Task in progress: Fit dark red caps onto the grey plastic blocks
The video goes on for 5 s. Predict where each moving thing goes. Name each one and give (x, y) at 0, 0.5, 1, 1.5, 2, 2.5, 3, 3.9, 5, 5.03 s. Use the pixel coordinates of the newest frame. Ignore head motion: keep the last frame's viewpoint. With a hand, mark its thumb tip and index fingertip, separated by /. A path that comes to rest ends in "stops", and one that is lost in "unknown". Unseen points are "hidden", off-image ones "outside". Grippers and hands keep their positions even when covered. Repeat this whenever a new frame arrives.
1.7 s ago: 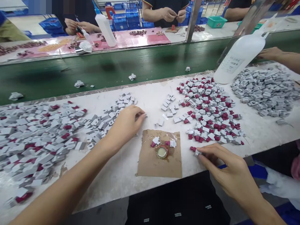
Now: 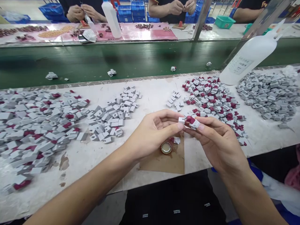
grey piece with dark red cap: (192, 122) (178, 114) (148, 60) (77, 58) stops
grey piece with dark red cap: (173, 69) (173, 69) (158, 68) (193, 89) (210, 143) (185, 151) (164, 154) (182, 109) (115, 55) (120, 60)
small grey block: (181, 120) (174, 116) hidden hidden hidden hidden hidden hidden hidden hidden
small grey block: hidden hidden hidden hidden (162, 97) (147, 114) (146, 116) (178, 115) (146, 90) (145, 88)
left hand: (190, 127)/(185, 120) (180, 121)/(179, 117) (150, 72)/(148, 70) (168, 90)/(176, 91) (164, 93)/(165, 93) (152, 115)/(149, 115) (146, 119)/(147, 119) (184, 118)/(182, 114) (151, 91)/(151, 89) (149, 89)/(149, 87)
right hand: (196, 123)/(195, 121) (179, 120)/(180, 117) (158, 70)/(153, 67) (196, 99)/(193, 98) (208, 155)/(203, 149) (189, 154)/(186, 152) (178, 155)/(171, 154) (192, 117)/(191, 115) (151, 89)/(152, 88) (150, 86)/(150, 86)

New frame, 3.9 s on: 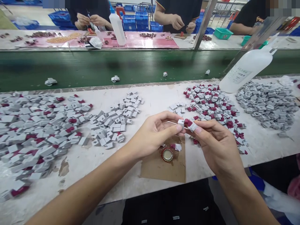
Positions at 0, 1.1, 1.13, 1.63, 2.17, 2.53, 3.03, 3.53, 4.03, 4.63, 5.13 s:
grey piece with dark red cap: (190, 124) (126, 70) (130, 73) (143, 69) stops
grey piece with dark red cap: (165, 74) (165, 74) (165, 74) (154, 63) (212, 139) (211, 153) (207, 157) (179, 160) (181, 155) (189, 130) (176, 127)
small grey block: (181, 122) (150, 97) (149, 95) hidden hidden hidden hidden hidden hidden hidden hidden
small grey block: hidden hidden hidden hidden hidden (181, 104) (166, 96) (150, 126) (153, 127) (178, 128) (175, 128)
left hand: (187, 126)/(185, 122) (155, 98)/(154, 97) (153, 96)/(152, 94) (145, 76)/(143, 77) (179, 102)/(178, 102) (176, 106)/(177, 106) (166, 103)/(168, 100) (150, 126)/(152, 127) (157, 130)/(155, 128) (186, 134)/(184, 126) (181, 134)/(182, 131)
right hand: (194, 126)/(194, 123) (155, 96)/(155, 95) (154, 93)/(153, 93) (154, 70)/(152, 70) (214, 146)/(213, 139) (213, 162)/(210, 161) (206, 159)/(204, 160) (184, 160)/(181, 165) (185, 152)/(185, 155) (192, 130)/(197, 130) (183, 133)/(183, 130)

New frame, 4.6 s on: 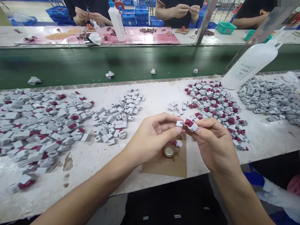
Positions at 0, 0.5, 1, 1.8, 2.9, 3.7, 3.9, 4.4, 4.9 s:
grey piece with dark red cap: (191, 125) (184, 128) (163, 111) (151, 79) (47, 79) stops
grey piece with dark red cap: (153, 71) (153, 71) (153, 71) (175, 68) (220, 120) (201, 147) (198, 153) (180, 155) (179, 151)
small grey block: (180, 124) (176, 124) (148, 101) hidden hidden hidden hidden hidden hidden
small grey block: hidden hidden hidden hidden (185, 114) (155, 122) (149, 126) (148, 125) (160, 124)
left hand: (187, 130)/(185, 123) (183, 130)/(183, 127) (152, 102)/(154, 100) (149, 77)/(148, 71) (193, 114)/(187, 115) (162, 125)/(158, 120) (154, 129)/(152, 127) (149, 127)/(150, 125) (164, 129)/(163, 122)
right hand: (193, 126)/(198, 126) (184, 129)/(184, 126) (155, 102)/(150, 98) (176, 71)/(172, 72) (209, 126)/(209, 117) (199, 150)/(198, 141) (197, 154)/(196, 146) (182, 153)/(183, 151) (182, 150)/(182, 149)

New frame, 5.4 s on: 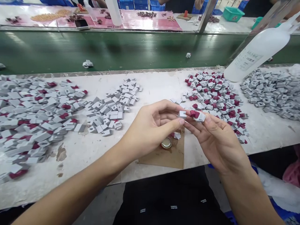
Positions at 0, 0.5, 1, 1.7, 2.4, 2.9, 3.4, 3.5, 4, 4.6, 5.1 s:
grey piece with dark red cap: hidden hidden hidden hidden hidden hidden hidden hidden hidden (97, 46) (116, 53)
grey piece with dark red cap: (188, 55) (188, 55) (188, 55) (188, 55) hidden hidden hidden hidden hidden hidden (162, 59)
small grey block: (183, 114) (186, 116) (185, 117) (192, 123) hidden hidden hidden hidden hidden hidden hidden
left hand: (189, 122)/(187, 114) (190, 124)/(189, 115) (190, 124)/(188, 117) (201, 128)/(200, 122) unknown
right hand: (201, 112)/(195, 114) (199, 113)/(193, 115) (197, 115)/(190, 115) (201, 123)/(184, 125) unknown

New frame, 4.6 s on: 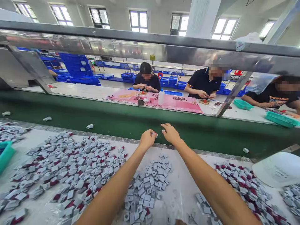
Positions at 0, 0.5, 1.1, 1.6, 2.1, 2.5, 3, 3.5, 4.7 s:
grey piece with dark red cap: (156, 134) (165, 135) (130, 146) stops
grey piece with dark red cap: hidden (197, 146) outside outside outside outside outside outside (178, 158)
grey piece with dark red cap: (246, 150) (246, 150) (246, 150) (246, 150) (246, 150) (246, 150) (246, 150) (246, 150) (214, 181)
small grey block: hidden hidden hidden (198, 193) (200, 220) (208, 221) outside outside hidden
left hand: (158, 133)/(155, 130) (165, 132)/(162, 129) (198, 194)/(202, 196) (200, 199)/(200, 194) outside/(198, 217) outside/(210, 222) outside outside (223, 192)/(223, 188)
right hand: (159, 130)/(160, 126) (192, 143)/(192, 144) outside outside outside outside outside outside (225, 187)/(229, 192)

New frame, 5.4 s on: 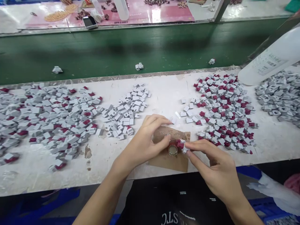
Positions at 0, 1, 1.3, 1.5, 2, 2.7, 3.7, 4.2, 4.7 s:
grey piece with dark red cap: (181, 146) (196, 141) (199, 129) (199, 121) (200, 109) (192, 108) (189, 114) (169, 94) (136, 64)
grey piece with dark red cap: (212, 61) (212, 61) (212, 61) (212, 61) (212, 61) (212, 61) (212, 61) (212, 61) (147, 57)
small grey block: hidden hidden hidden (184, 101) (179, 91) (180, 106) (186, 107) (165, 91) hidden
left hand: (171, 134)/(175, 126) (167, 121)/(177, 118) (175, 106)/(182, 100) (179, 101)/(186, 101) (184, 97)/(184, 93) (192, 111)/(183, 111) (191, 110)/(192, 112) (168, 89)/(168, 92) (135, 58)/(134, 61)
right hand: (187, 150)/(183, 147) (198, 145)/(201, 139) (200, 132)/(204, 125) (201, 122)/(205, 116) (206, 105)/(206, 104) (199, 105)/(198, 102) (195, 111)/(195, 109) (171, 93)/(168, 90) (148, 62)/(143, 59)

